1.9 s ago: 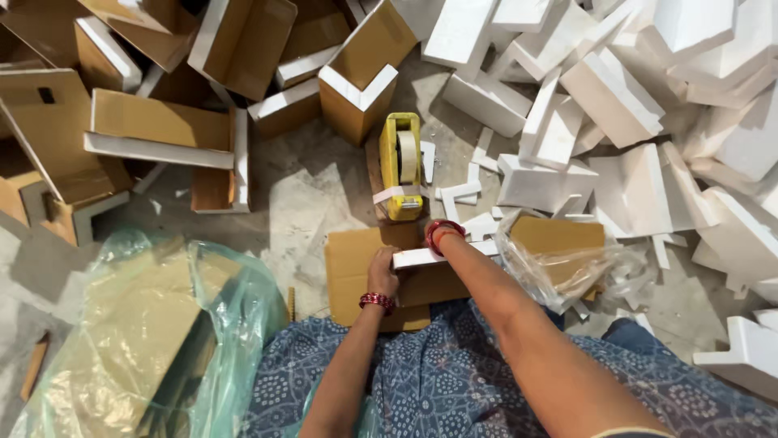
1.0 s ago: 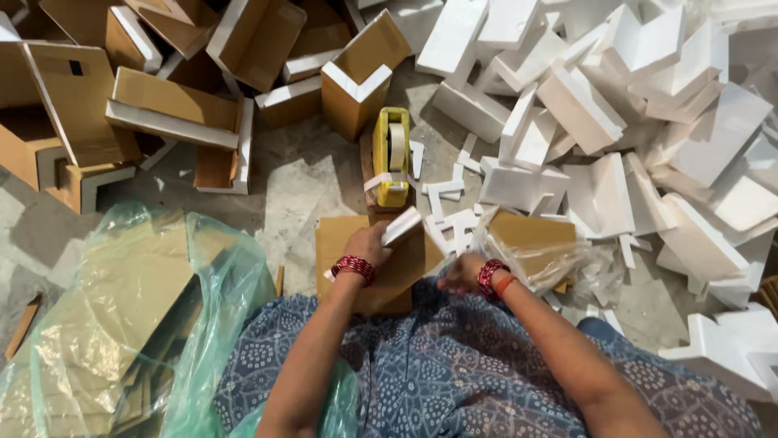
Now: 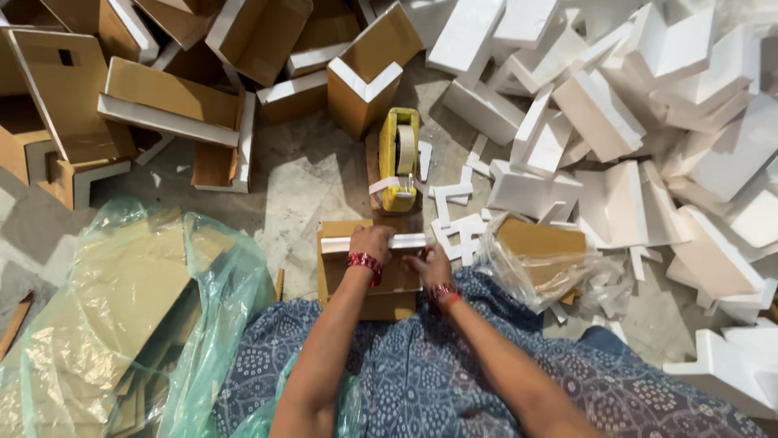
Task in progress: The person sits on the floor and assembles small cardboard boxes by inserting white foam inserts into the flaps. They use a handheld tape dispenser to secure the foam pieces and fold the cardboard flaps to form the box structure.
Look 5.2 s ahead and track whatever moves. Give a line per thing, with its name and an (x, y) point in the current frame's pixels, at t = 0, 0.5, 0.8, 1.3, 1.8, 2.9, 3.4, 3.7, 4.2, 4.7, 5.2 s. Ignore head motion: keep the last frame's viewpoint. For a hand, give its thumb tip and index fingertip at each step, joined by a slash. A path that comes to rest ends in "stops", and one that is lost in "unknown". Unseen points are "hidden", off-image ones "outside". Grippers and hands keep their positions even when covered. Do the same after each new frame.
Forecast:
cardboard-covered foam corner piece: (374, 258) (379, 257) (378, 262) (376, 265) (373, 275) (416, 256) (410, 253) (419, 256) (426, 260) (430, 277) hidden
left hand: (384, 249)/(394, 239) (383, 249)/(393, 240) (384, 248)/(387, 247) (385, 243)/(388, 242) (339, 256)/(342, 237) (386, 255)/(396, 233) (392, 260)/(388, 244) (396, 265)/(394, 251) (398, 261)/(392, 241) (380, 291)/(389, 264) (363, 269)/(352, 225)
right hand: (406, 258)/(420, 252) (416, 219)/(412, 219) (406, 240)/(410, 240) (418, 240)/(424, 228) (421, 254)/(412, 224) (402, 276)/(398, 277) (412, 268)/(415, 274) (398, 213)/(396, 215) (412, 245)/(417, 246) (438, 257)/(433, 236) (485, 182)/(493, 163)

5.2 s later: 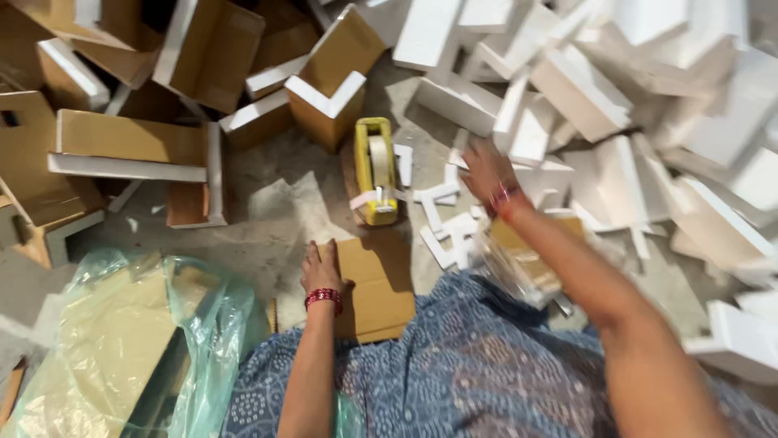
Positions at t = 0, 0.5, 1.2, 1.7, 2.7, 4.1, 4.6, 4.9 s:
white L-shaped foam insert: (535, 185) (545, 183) (465, 214) (394, 242) (365, 301) (363, 286) (362, 285) (374, 280)
large brown cardboard sheet: (371, 286) (371, 286) (377, 285) (364, 291) (363, 262) (354, 262) (345, 252) (355, 250)
left hand: (351, 285)/(331, 242) (353, 293)/(337, 250) (338, 261)/(339, 253) (332, 261)/(325, 243) (331, 253)/(331, 240) (334, 291)/(319, 272) (331, 291)/(302, 244) (341, 273)/(342, 255)
right hand: (458, 175)/(464, 154) (498, 168)/(497, 159) (545, 139)/(561, 130) (447, 269)/(436, 218) (398, 274)/(379, 267) (396, 272)/(385, 237) (387, 271)/(386, 245) (394, 272)/(387, 240)

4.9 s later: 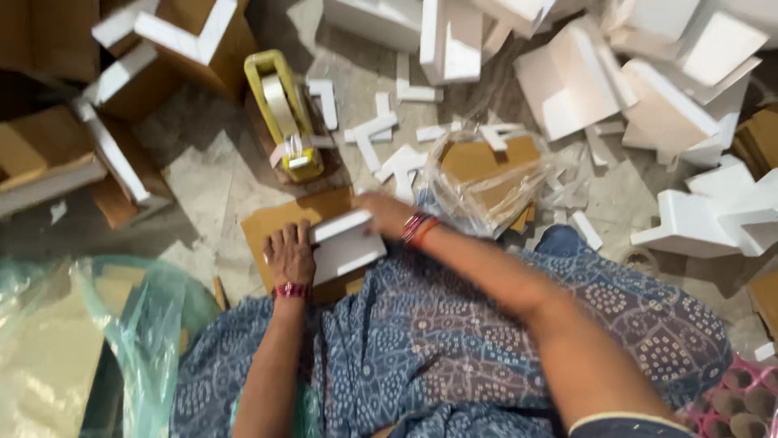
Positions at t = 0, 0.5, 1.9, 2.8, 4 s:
small brown cardboard sheet: (489, 170) (485, 177) (642, 37) hidden (322, 279)
clear plastic bag: (501, 183) (501, 183) (589, 78) (662, 201) (605, 192)
left hand: (308, 243)/(305, 224) (316, 243)/(305, 221) (309, 243)/(315, 213) (311, 241)/(313, 212) (316, 247)/(322, 218)
right hand: (364, 232)/(352, 201) (479, 191)/(481, 158) (735, 30)/(731, 13) outside (375, 225)/(369, 220)

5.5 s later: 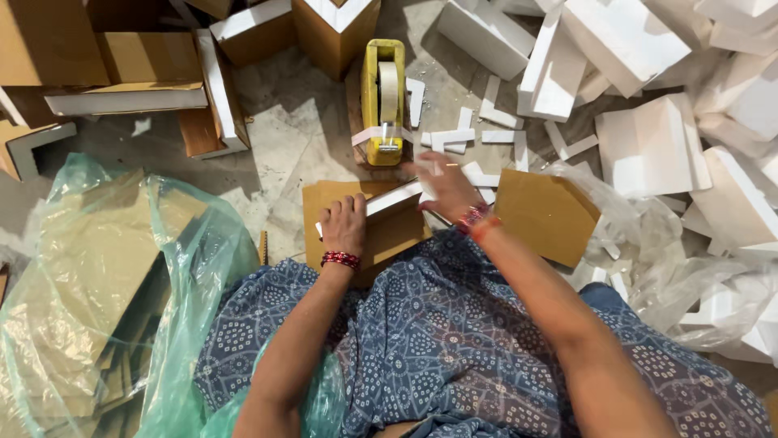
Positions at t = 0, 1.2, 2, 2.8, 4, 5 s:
white L-shaped foam insert: (383, 204) (346, 207) (351, 202) (353, 204) (365, 195) (417, 204)
small brown cardboard sheet: (387, 235) (350, 235) (349, 230) (353, 231) (362, 227) (414, 231)
left hand: (356, 212)/(357, 198) (365, 207)/(370, 193) (369, 205)/(377, 188) (370, 204)/(380, 189) (324, 206)/(324, 183) (376, 209)/(378, 186)
right hand: (421, 210)/(409, 168) (392, 203)/(385, 183) (408, 225)/(407, 229) (399, 171)/(398, 169) (409, 210)/(407, 186) (389, 221)/(385, 224)

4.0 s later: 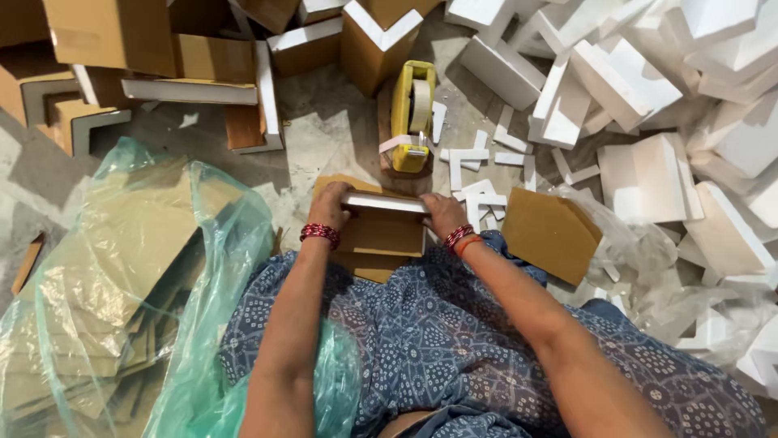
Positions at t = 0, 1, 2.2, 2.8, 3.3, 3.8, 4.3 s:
white L-shaped foam insert: (384, 204) (431, 217) (427, 222) (428, 223) (436, 169) (370, 218) (372, 218)
small brown cardboard sheet: (379, 234) (428, 242) (420, 249) (422, 249) (436, 206) (376, 244) (372, 245)
left hand: (346, 211)/(349, 189) (393, 219)/(396, 197) (400, 228)/(395, 210) (398, 227)/(392, 212) (408, 207)/(396, 187) (377, 215)/(387, 206) (338, 229)/(326, 191)
right hand: (423, 221)/(423, 199) (402, 232)/(398, 235) (396, 203)/(408, 203) (409, 228)/(407, 209) (450, 207)/(467, 193) (433, 226)/(438, 188) (411, 231)/(402, 208)

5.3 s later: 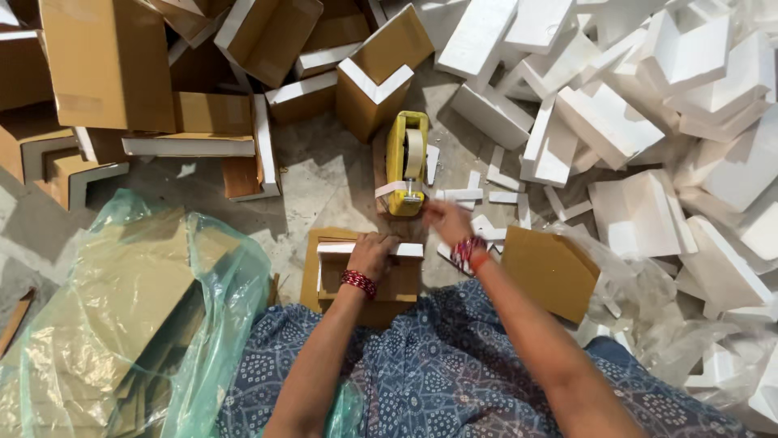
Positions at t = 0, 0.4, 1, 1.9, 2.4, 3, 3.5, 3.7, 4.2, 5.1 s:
white L-shaped foam insert: (370, 251) (370, 245) (372, 246) (375, 256) (377, 250) (379, 249) (422, 242) (424, 247) (435, 251) (428, 246)
small brown cardboard sheet: (370, 279) (370, 271) (370, 273) (374, 283) (376, 277) (380, 277) (418, 270) (421, 274) (429, 276) (421, 272)
left hand: (393, 256)/(398, 241) (392, 252)/(396, 234) (393, 256)/(397, 235) (393, 255)/(398, 241) (401, 260)/(403, 242) (342, 247)/(341, 232) (379, 248)/(380, 227) (383, 254)/(388, 232) (391, 254)/(399, 232) (401, 258)/(397, 242)
right hand: (419, 226)/(425, 208) (427, 209)/(424, 212) (411, 259)/(423, 255) (412, 247)/(418, 246) (421, 229)/(421, 227) (417, 267)/(416, 246) (422, 188)/(425, 184) (412, 180)/(415, 186) (405, 269)/(405, 273) (402, 214)/(403, 214)

